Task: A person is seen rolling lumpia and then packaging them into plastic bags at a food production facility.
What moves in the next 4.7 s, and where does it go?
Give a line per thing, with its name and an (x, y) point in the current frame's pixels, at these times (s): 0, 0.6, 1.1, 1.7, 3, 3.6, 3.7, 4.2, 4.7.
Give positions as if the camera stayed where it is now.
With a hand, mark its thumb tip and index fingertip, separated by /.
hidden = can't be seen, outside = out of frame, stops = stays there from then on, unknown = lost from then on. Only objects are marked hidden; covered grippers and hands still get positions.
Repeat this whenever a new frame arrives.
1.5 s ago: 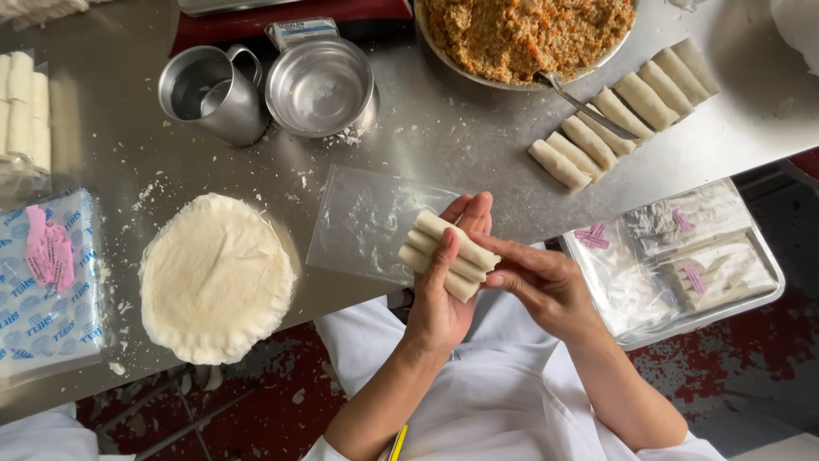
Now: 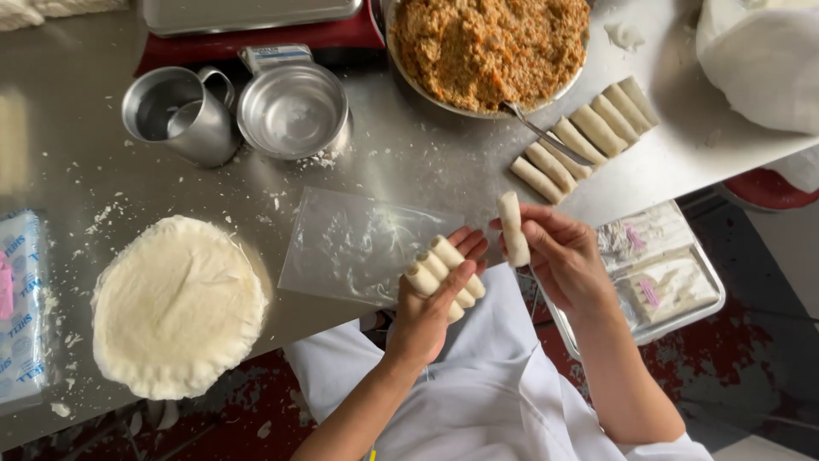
clear plastic bag: (365, 247) (365, 247) (365, 247) (365, 247) (365, 239) (380, 254) (379, 257) (427, 247) (453, 269)
bunch of four lumpia rolls: (444, 277) (461, 282) (467, 296) (436, 299) (532, 260) (482, 292) (477, 285) (448, 276) (431, 229)
left hand: (474, 262)/(467, 225) (487, 286)/(480, 252) (492, 301)/(489, 261) (442, 284)/(454, 264) (413, 248)/(415, 256) (483, 289)/(450, 253) (442, 278)/(446, 264) (495, 311)/(507, 297) (516, 349)/(525, 335)
right hand: (520, 225)/(512, 207) (483, 279)/(490, 245) (497, 291)/(493, 262) (472, 346)/(475, 252) (550, 289)/(551, 242) (491, 326)/(488, 276) (486, 323)/(493, 270) (476, 304)/(465, 303) (439, 274)/(452, 219)

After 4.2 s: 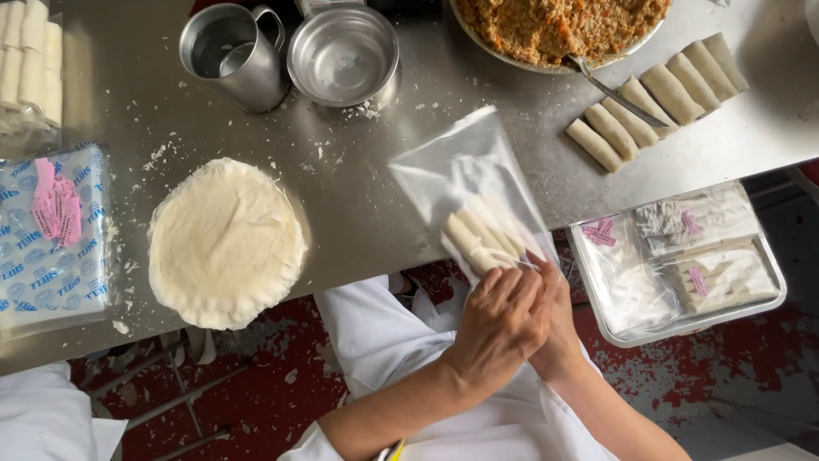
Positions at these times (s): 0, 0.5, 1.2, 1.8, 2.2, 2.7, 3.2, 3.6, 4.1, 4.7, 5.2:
clear plastic bag: (473, 199) (502, 222) (496, 199) (515, 199) (523, 184) (510, 189) stops
bunch of four lumpia rolls: (486, 238) (474, 185) (456, 200) (475, 198) (462, 195) stops
pair of lumpia rolls: (601, 140) (601, 140) (601, 140) (601, 140) (601, 140) (609, 145) (601, 177) (600, 187) (583, 191) (561, 191) (558, 187)
left hand: (536, 273)/(552, 258) (556, 312)/(568, 298) (417, 221)/(441, 161) (476, 203)/(477, 161) (519, 227)/(529, 172) (596, 161)/(589, 133) (610, 178)/(618, 122) (628, 197)/(634, 153) (594, 181)/(594, 131) (566, 168)/(564, 149) (561, 169)/(547, 156)
right hand: (516, 266)/(503, 265) (482, 229)/(500, 175) (488, 195)/(472, 151) (527, 213)/(513, 177) (684, 198)/(666, 183) (607, 157)/(642, 139) (599, 191)/(622, 159) (615, 203)/(623, 179) (604, 188)/(602, 161) (606, 207)/(603, 182) (575, 213)/(603, 146)

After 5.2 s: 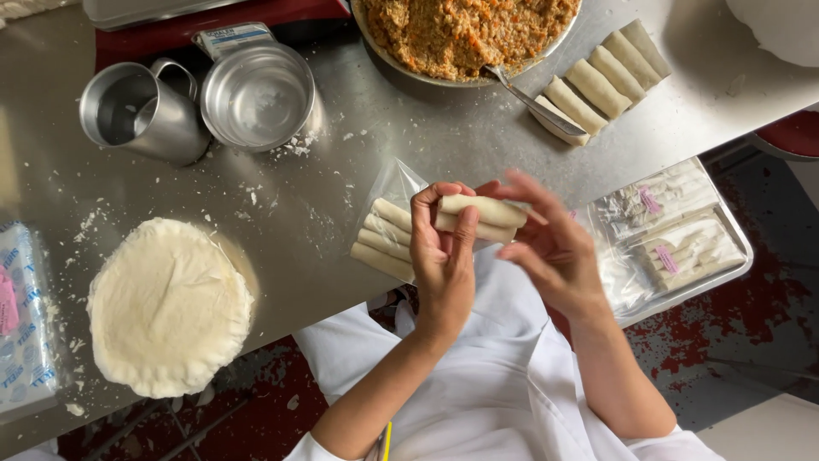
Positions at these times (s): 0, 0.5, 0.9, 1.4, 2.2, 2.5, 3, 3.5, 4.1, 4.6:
clear plastic bag: (416, 230) (416, 230) (442, 242) (436, 243) (416, 214) (426, 210) (428, 210) (423, 217) (434, 222) (438, 237)
bunch of four lumpia rolls: (386, 239) (386, 239) (386, 239) (386, 239) (386, 239) (386, 239) (386, 239) (386, 239) (386, 239) (395, 265)
pair of lumpia rolls: (480, 218) (599, 245) (587, 302) (578, 257) (521, 244) (544, 236) (546, 237) (506, 200) (440, 218) (436, 214)
left hand: (472, 205)/(460, 191) (529, 254)/(539, 206) (522, 264)/(530, 273) (497, 234)/(515, 245) (515, 210)/(511, 218) (461, 245)/(457, 225) (468, 232)/(480, 214) (478, 279)/(480, 256) (362, 176)/(358, 176) (343, 213)/(346, 206)
right hand: (494, 246)/(511, 176) (627, 274)/(622, 235) (614, 326)/(605, 296) (598, 286)/(599, 253) (521, 255)/(519, 225) (562, 262)/(557, 225) (566, 266)/(568, 232) (531, 221)/(524, 191) (460, 231)/(451, 205) (452, 229)/(439, 201)

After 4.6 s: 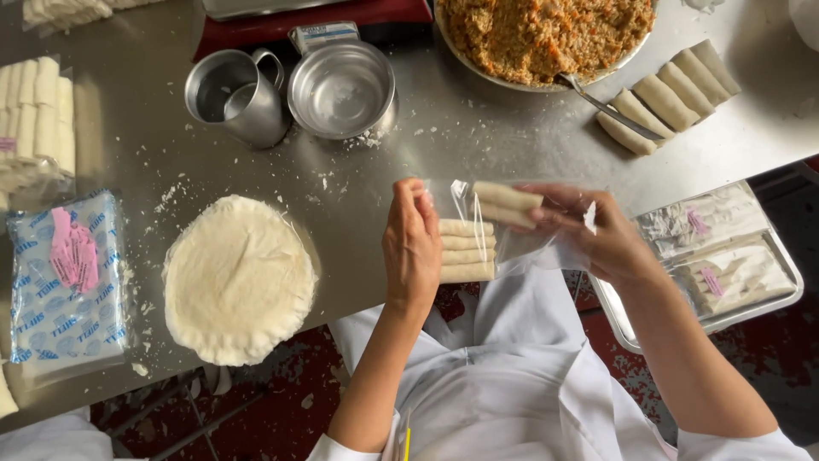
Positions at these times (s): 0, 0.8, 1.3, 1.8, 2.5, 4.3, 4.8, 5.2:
clear plastic bag: (505, 228) (483, 232) (473, 237) (477, 238) (480, 230) (478, 204) (461, 215) (446, 230)
bunch of four lumpia rolls: (466, 251) (434, 253) (434, 253) (434, 253) (445, 252) (429, 238) stops
pair of lumpia rolls: (507, 205) (464, 208) (442, 209) (442, 211) (441, 207) (440, 193) stops
left hand: (420, 197)/(423, 191) (531, 179)/(529, 170) (517, 180)/(525, 183) (531, 179)/(537, 190) (439, 238)/(398, 192) (547, 278)/(561, 253) (520, 284)/(523, 266) (501, 281)/(502, 268)
right hand: (530, 217)/(516, 191) (510, 212)/(511, 209) (518, 221)/(527, 234) (507, 225)/(503, 226) (517, 228)/(482, 203) (538, 233)/(504, 211) (517, 221)/(490, 206) (468, 246)/(453, 244)

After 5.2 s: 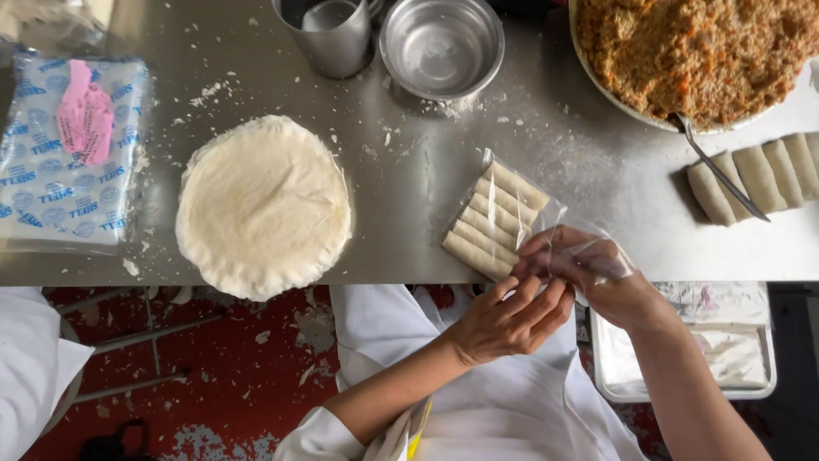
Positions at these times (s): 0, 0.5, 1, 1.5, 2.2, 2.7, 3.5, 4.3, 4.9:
clear plastic bag: (535, 241) (521, 241) (549, 244) (544, 234) (552, 247) stops
bunch of four lumpia rolls: (485, 237) (485, 237) (496, 250) (481, 238) (470, 242) stops
pair of lumpia rolls: (512, 193) (512, 193) (502, 200) (491, 201) stops
bunch of three lumpia rolls: (735, 184) (735, 184) (735, 184) (735, 184) (706, 196) (626, 249) (558, 298) (527, 254) (546, 257)
left hand: (563, 310)/(565, 296) (541, 302)/(545, 296) (507, 252)/(493, 193) (547, 274)/(555, 218) (725, 228)/(702, 197) (670, 249)/(670, 212) (591, 300)/(587, 262) (554, 260)/(555, 213) (556, 250)/(556, 213)
right hand: (537, 261)/(519, 253) (534, 260)/(523, 249) (572, 252)/(557, 209) (608, 230)/(571, 192) (744, 218)/(744, 205) (665, 261)/(682, 236) (700, 322)/(683, 295) (786, 264)/(792, 249) (592, 268)/(600, 236)

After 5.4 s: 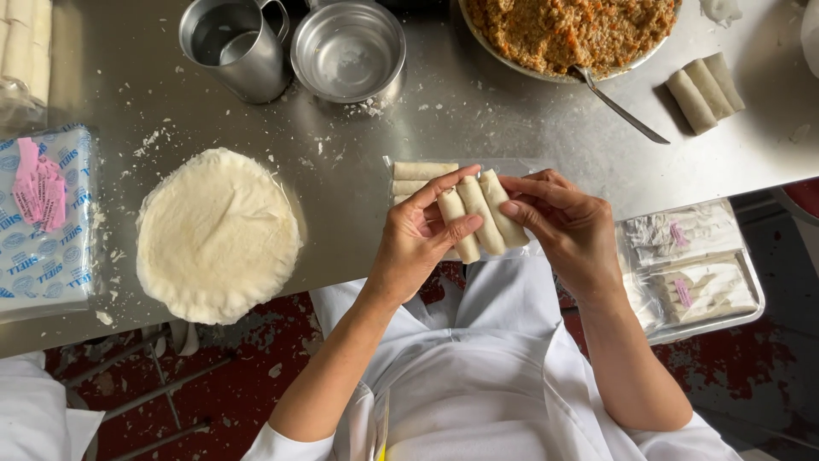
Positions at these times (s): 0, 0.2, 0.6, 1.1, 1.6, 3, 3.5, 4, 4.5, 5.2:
clear plastic bag: (468, 205) (468, 205) (468, 205) (468, 205) (466, 207) (448, 206) (443, 213) (449, 217) (462, 217) (454, 212)
bunch of three lumpia rolls: (481, 214) (472, 225) (462, 226) (688, 204) (658, 218) (471, 228) (462, 241) (470, 244) stops
bunch of three lumpia rolls: (705, 93) (705, 93) (705, 93) (705, 93) (705, 93) (705, 93) (705, 93) (705, 93) (705, 93) (654, 201)
left hand: (481, 220)/(473, 163) (489, 235)/(480, 164) (450, 230)/(437, 199) (524, 200)/(569, 207) (525, 194)/(539, 187) (444, 254)/(404, 199) (450, 260)/(418, 197) (477, 265)/(463, 205) (504, 286)/(506, 209) (582, 262)/(579, 208)
right hand: (500, 206)/(504, 181) (488, 217)/(487, 194) (479, 249)/(480, 198) (694, 236)/(705, 194) (673, 244)/(684, 210) (491, 234)/(471, 198) (469, 224)/(446, 200) (507, 239)/(473, 208) (726, 144)/(742, 111) (665, 240)/(699, 163)

